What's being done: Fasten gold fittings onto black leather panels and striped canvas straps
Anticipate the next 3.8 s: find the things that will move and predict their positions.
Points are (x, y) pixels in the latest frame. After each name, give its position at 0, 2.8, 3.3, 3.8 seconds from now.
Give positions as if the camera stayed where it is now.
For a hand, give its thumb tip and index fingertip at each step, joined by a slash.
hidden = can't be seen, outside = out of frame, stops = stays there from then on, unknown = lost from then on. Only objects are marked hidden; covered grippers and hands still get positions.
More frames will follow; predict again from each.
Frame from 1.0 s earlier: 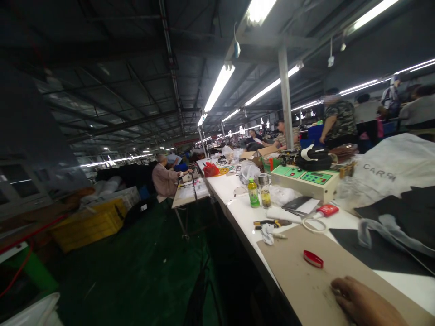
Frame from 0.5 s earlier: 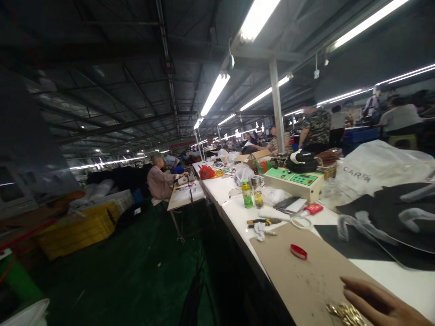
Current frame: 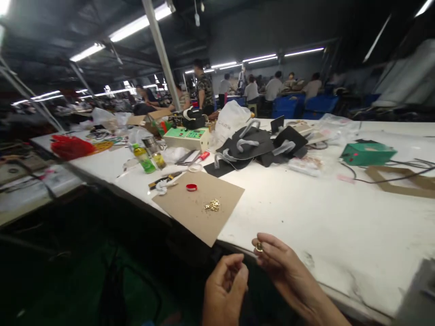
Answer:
black leather panel with striped beige backing: (249, 144) (274, 132) (290, 166) hidden
gold metal fitting: (259, 246) hidden hidden (294, 317)
left hand: (246, 267)/(243, 260) (275, 152)/(270, 151) unknown

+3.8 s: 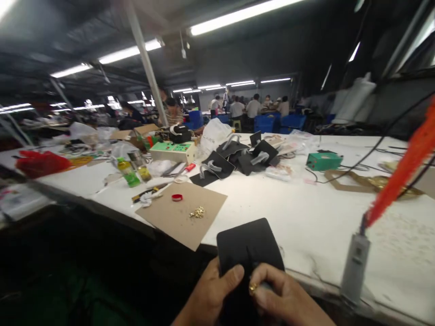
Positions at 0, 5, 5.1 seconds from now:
black leather panel with striped beige backing: (250, 267) (275, 259) (274, 278)
left hand: (242, 267)/(251, 258) (270, 267)/(269, 247) (273, 262)/(271, 247)

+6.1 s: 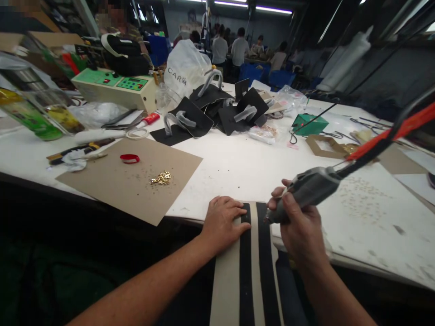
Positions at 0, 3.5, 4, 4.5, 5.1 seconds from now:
black leather panel with striped beige backing: (249, 272) hidden hidden (250, 249) (255, 243)
gray electric screwdriver with orange tether: (306, 192) hidden hidden (306, 204) (306, 204)

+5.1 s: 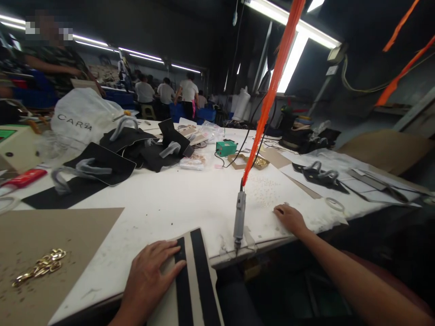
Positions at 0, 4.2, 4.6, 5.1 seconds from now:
black leather panel with striped beige backing: (190, 290) outside outside outside
left hand: (183, 261)/(180, 249) (181, 275)/(177, 261) stops
right hand: (276, 210)/(275, 212) (215, 266)/(219, 264) (178, 261)/(180, 264) (177, 262)/(183, 266)

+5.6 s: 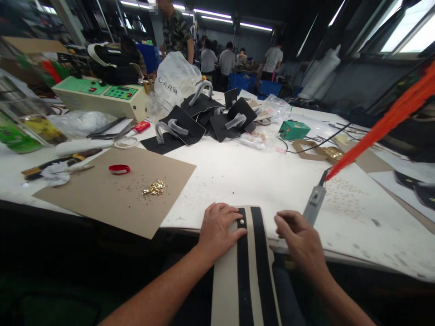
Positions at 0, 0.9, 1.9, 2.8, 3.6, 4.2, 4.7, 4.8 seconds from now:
black leather panel with striped beige backing: (245, 272) (245, 277) (243, 278) (245, 278) (249, 277) (242, 273) (216, 271) (218, 266)
gray electric screwdriver with orange tether: (313, 206) (286, 187) (277, 192) (260, 189) (311, 228) stops
left hand: (245, 231)/(243, 219) (247, 232)/(244, 219) (247, 232)/(244, 219) (246, 231)/(244, 218) (248, 231)/(246, 219) (205, 237)/(229, 230) (188, 260)/(202, 249) (191, 261)/(206, 252)
right hand: (277, 217)/(278, 217) (260, 188)/(263, 192) (246, 195)/(251, 202) (239, 198)/(243, 204) (323, 250)/(332, 226) (264, 276)/(257, 262) (171, 206)/(171, 199) (161, 201)/(160, 196)

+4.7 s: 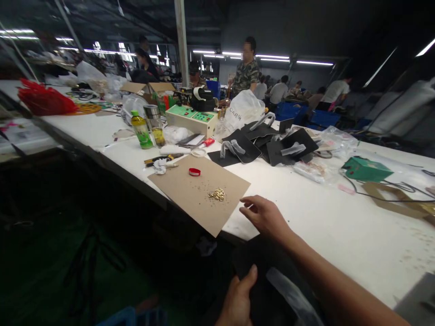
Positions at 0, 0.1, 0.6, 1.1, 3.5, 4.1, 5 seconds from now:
black leather panel with striped beige backing: (279, 288) (277, 285) (295, 304) (297, 306) outside outside (330, 321)
gold metal fitting: hidden hidden (222, 197) (235, 202) outside hidden hidden
left hand: (253, 264)/(260, 261) (252, 266)/(261, 266) (276, 284)/(281, 282) (276, 284)/(284, 285) outside/(310, 283) outside (324, 260)/(317, 244)
right hand: (243, 209)/(241, 203) (231, 202)/(229, 198) (223, 199)/(224, 198) (235, 203)/(238, 204) outside outside (334, 262)/(323, 259)

